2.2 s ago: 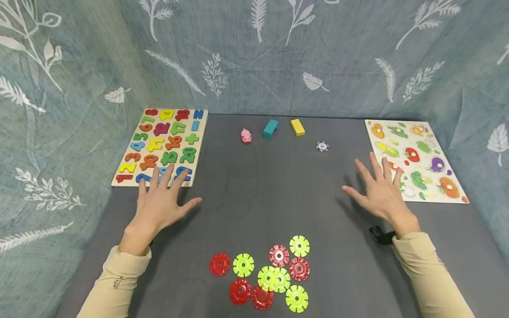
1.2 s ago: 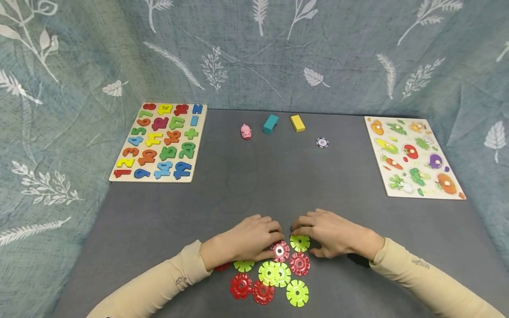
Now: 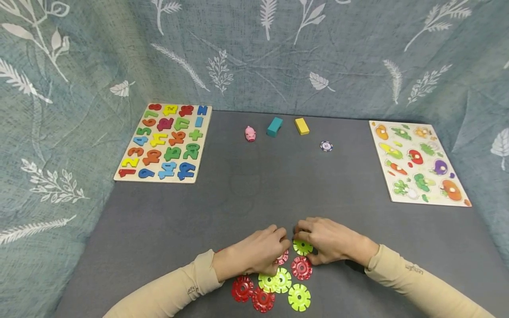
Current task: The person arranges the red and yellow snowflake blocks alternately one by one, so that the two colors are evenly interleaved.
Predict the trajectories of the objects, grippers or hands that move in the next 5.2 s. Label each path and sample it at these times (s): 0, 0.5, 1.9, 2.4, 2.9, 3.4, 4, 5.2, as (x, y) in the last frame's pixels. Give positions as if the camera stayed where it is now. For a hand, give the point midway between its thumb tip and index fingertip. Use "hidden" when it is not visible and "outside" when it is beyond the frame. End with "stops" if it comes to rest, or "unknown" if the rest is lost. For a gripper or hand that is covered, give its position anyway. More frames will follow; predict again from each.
red snowflake block: (280, 254) (275, 248) (224, 179) (217, 180) (216, 181) (216, 182) (215, 182) hidden
yellow snowflake block: (303, 245) (302, 245) (302, 244) (302, 245) (288, 212) (247, 185) (234, 178) (233, 177)
left hand: (270, 253) (265, 246) (217, 179) (211, 182) (209, 183) (208, 183) (208, 184) (225, 178)
right hand: (290, 245) (288, 245) (288, 245) (288, 245) (273, 213) (236, 186) (224, 178) (237, 178)

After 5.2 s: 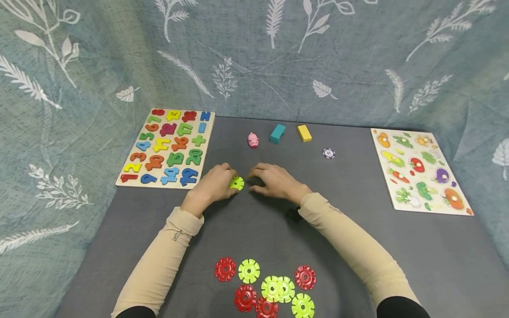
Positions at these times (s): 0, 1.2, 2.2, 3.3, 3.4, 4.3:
red snowflake block: (305, 276) (306, 277) (305, 275) (267, 191) (262, 188) (252, 184)
right hand: (240, 183) (291, 271) (292, 272) (256, 192) (252, 189) (241, 185)

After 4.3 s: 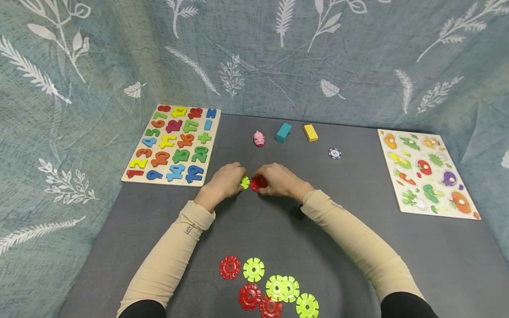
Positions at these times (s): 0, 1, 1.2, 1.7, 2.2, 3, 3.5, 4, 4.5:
left hand: (235, 182) (235, 182) (235, 182) (235, 182) (246, 183) (253, 186) stops
right hand: (246, 183) (246, 184) (246, 184) (246, 185) (256, 183) (280, 221) (295, 298) (293, 307) (296, 299)

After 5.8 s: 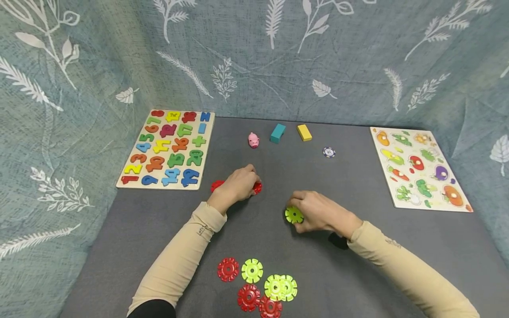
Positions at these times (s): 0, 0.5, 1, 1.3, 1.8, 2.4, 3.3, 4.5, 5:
yellow snowflake block: (294, 214) (274, 190) stops
left hand: (248, 187) (247, 188) (247, 187) (246, 187) (246, 186) (248, 186) (265, 188) stops
right hand: (281, 215) (262, 192) (258, 188) (258, 187) (257, 187) (256, 188) (279, 202) (224, 268) (221, 268)

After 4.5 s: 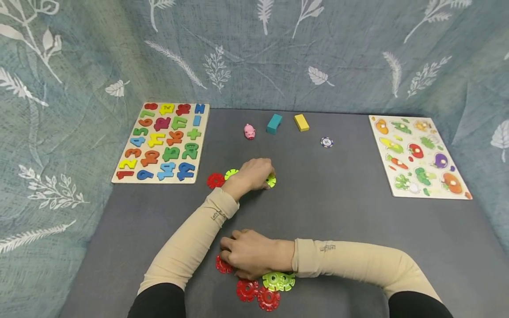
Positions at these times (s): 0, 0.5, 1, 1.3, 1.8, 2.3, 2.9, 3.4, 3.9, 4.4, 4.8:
red snowflake block: (225, 262) (223, 262) (220, 265) (221, 266) (247, 251) (290, 189) (284, 179) stops
right hand: (220, 261) (217, 261) (214, 264) (214, 265) (240, 250) (277, 191) (271, 182) (270, 181) (269, 181) (268, 179) (276, 178)

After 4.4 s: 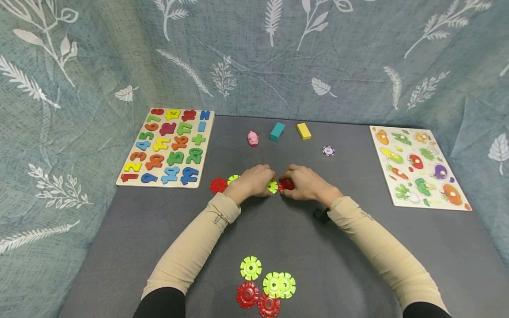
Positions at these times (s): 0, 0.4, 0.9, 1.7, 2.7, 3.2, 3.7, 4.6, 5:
yellow snowflake block: (274, 284) (274, 284) (274, 284) (276, 286) (306, 198) (304, 187) stops
left hand: (262, 188) (273, 186) (280, 188) stops
right hand: (271, 185) (279, 184) (290, 210) (263, 286) (291, 199) (290, 188) (289, 188) (289, 191) (275, 228)

